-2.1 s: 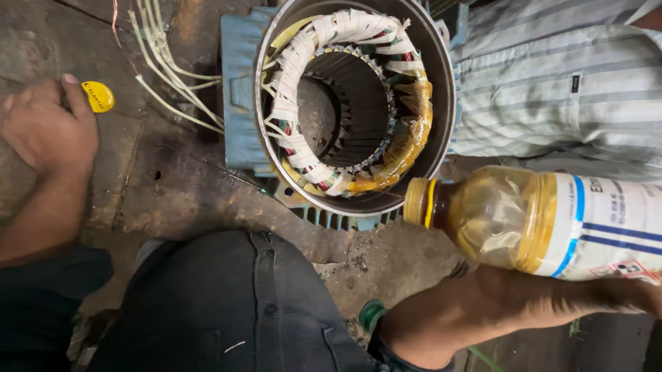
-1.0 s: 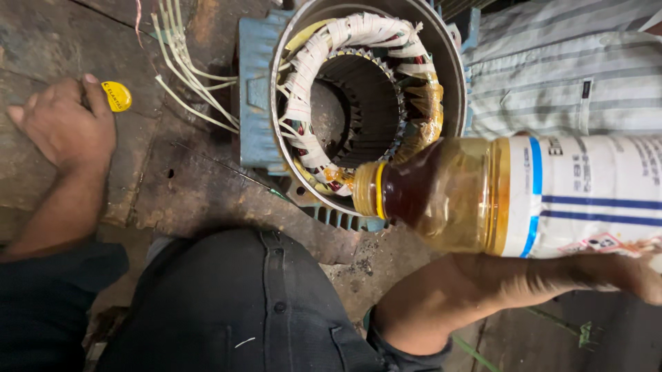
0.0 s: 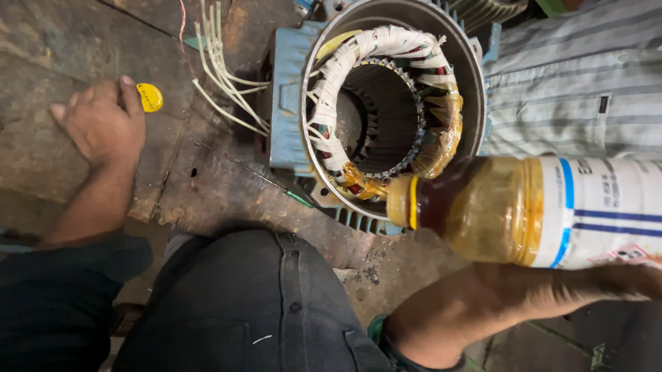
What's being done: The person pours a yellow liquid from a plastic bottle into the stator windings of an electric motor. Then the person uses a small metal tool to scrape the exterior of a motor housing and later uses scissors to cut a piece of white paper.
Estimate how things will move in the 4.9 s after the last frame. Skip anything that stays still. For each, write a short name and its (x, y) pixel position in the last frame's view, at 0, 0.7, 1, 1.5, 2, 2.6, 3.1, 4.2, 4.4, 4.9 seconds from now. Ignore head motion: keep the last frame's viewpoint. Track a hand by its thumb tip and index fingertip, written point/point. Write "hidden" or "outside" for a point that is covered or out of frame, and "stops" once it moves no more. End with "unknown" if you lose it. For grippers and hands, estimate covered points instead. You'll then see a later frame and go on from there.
plastic bottle of yellow varnish: (588, 213) (586, 209) (593, 215) (588, 227) (564, 188) (543, 140) (551, 137) (564, 156) (570, 153) (578, 180)
left hand: (120, 92)/(118, 103) (110, 97)/(109, 109) (111, 94)/(111, 107) (113, 98)/(110, 110) (107, 103)/(106, 113) (105, 103)/(104, 113) (103, 99)/(102, 108) (96, 95)/(96, 104) stops
right hand: (638, 290)/(660, 214) (626, 287)/outside (645, 288)/outside (627, 304)/(658, 234) (616, 283)/(644, 189) (623, 236)/(640, 132) (623, 238)/(643, 125) (644, 241)/(656, 140) (640, 242)/outside (642, 262)/outside

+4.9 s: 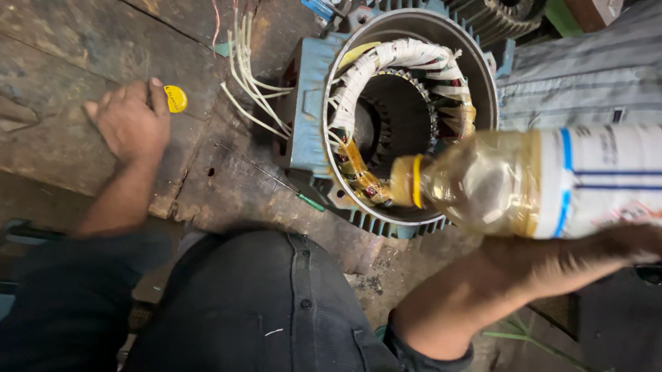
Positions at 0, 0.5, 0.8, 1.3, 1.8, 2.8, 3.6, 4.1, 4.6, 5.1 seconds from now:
plastic bottle of yellow varnish: (590, 182) (579, 126) (556, 115) (564, 74) (582, 33) (592, 32) (585, 48) (589, 41) (571, 46) (589, 28)
left hand: (149, 90)/(147, 99) (150, 90)/(148, 101) (148, 89)/(145, 97) (147, 86)/(144, 98) (150, 82)/(145, 97) (149, 86)/(145, 100) (231, 111)/(214, 100) (320, 184)/(315, 160) (329, 201)/(331, 178) (345, 204)/(347, 180)
right hand: (643, 255)/outside (645, 203)/outside (646, 168)/(627, 58) (655, 139)/(644, 31) outside/(653, 1) outside outside outside (641, 50)/outside (639, 31)/outside

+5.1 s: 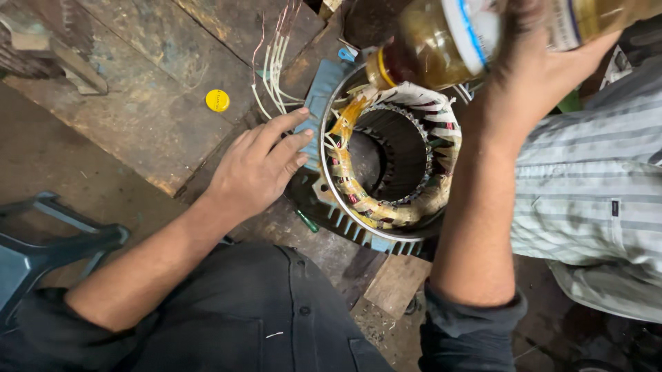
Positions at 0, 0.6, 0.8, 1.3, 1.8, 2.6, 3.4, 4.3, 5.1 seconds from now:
plastic bottle of yellow varnish: (502, 21) (488, 7) (513, 8) (492, 4) (525, 2) (500, 4) (475, 19) (544, 14) (501, 16)
left hand: (303, 160)/(307, 135) (304, 152)/(307, 127) (303, 150)/(306, 126) (298, 148)/(303, 123) (298, 146)/(302, 120) (296, 143)/(300, 118) stops
right hand: (521, 8)/outside outside outside outside outside outside (496, 0)/outside outside outside

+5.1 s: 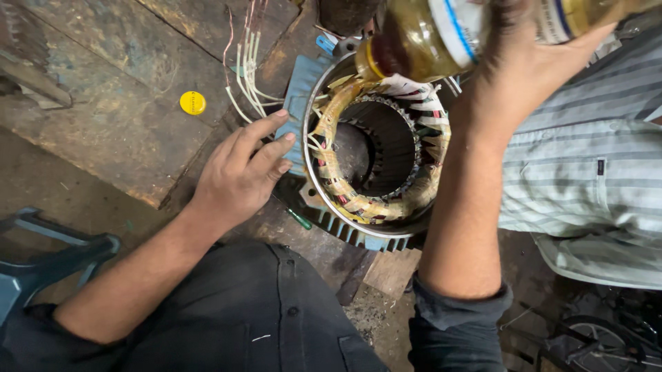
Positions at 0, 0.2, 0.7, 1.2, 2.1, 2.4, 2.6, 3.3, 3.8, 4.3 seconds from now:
plastic bottle of yellow varnish: (494, 19) (513, 18) (522, 22) (530, 24) (538, 27) (541, 23) (563, 19) (589, 14) (612, 21) (594, 26)
left hand: (289, 164)/(290, 138) (287, 163)/(290, 139) (288, 163)/(290, 138) (289, 162)/(292, 138) (287, 161)/(289, 137) (283, 158)/(284, 131) (278, 156)/(281, 125) (266, 142)/(271, 110) stops
right hand: (517, 2)/outside (530, 4)/outside (542, 1)/outside outside outside outside outside outside outside outside

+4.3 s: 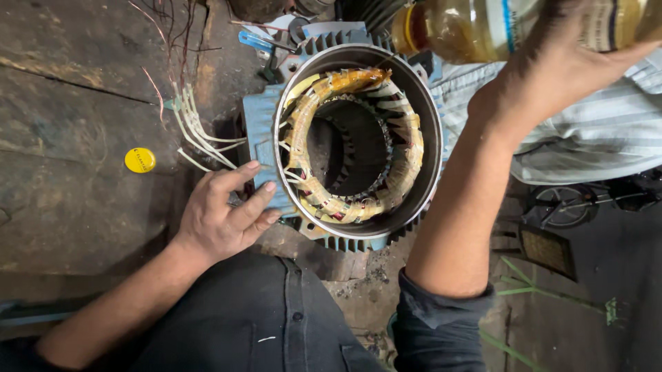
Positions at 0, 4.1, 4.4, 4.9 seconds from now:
plastic bottle of yellow varnish: (543, 23) hidden (578, 157) (537, 81)
right hand: outside (490, 225)/(521, 205) (593, 197)/(592, 147) (556, 104)/(575, 63)

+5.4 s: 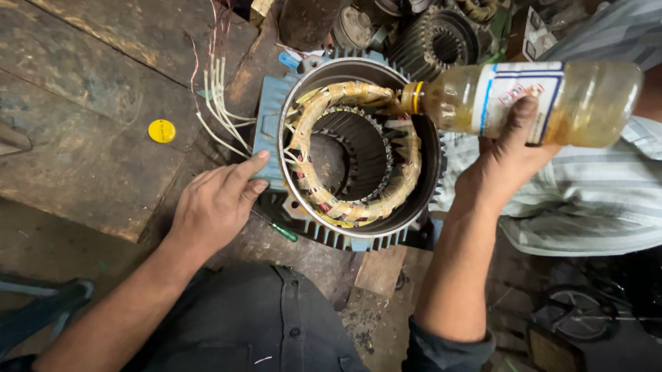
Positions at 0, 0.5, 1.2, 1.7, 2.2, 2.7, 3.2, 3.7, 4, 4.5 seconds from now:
plastic bottle of yellow varnish: (522, 101) (527, 111) (529, 100) (533, 113) (518, 88) (548, 137) (552, 155) (567, 182) (565, 187) (550, 215)
right hand: (531, 110)/(566, 100) (537, 116)/(574, 105) (541, 107)/(571, 94) (536, 112)/(569, 106) (519, 96)/(567, 94) (552, 142)/(593, 136) (563, 165)/(596, 151) (579, 203)/(609, 181) (573, 209)/(606, 182) (564, 246)/(593, 208)

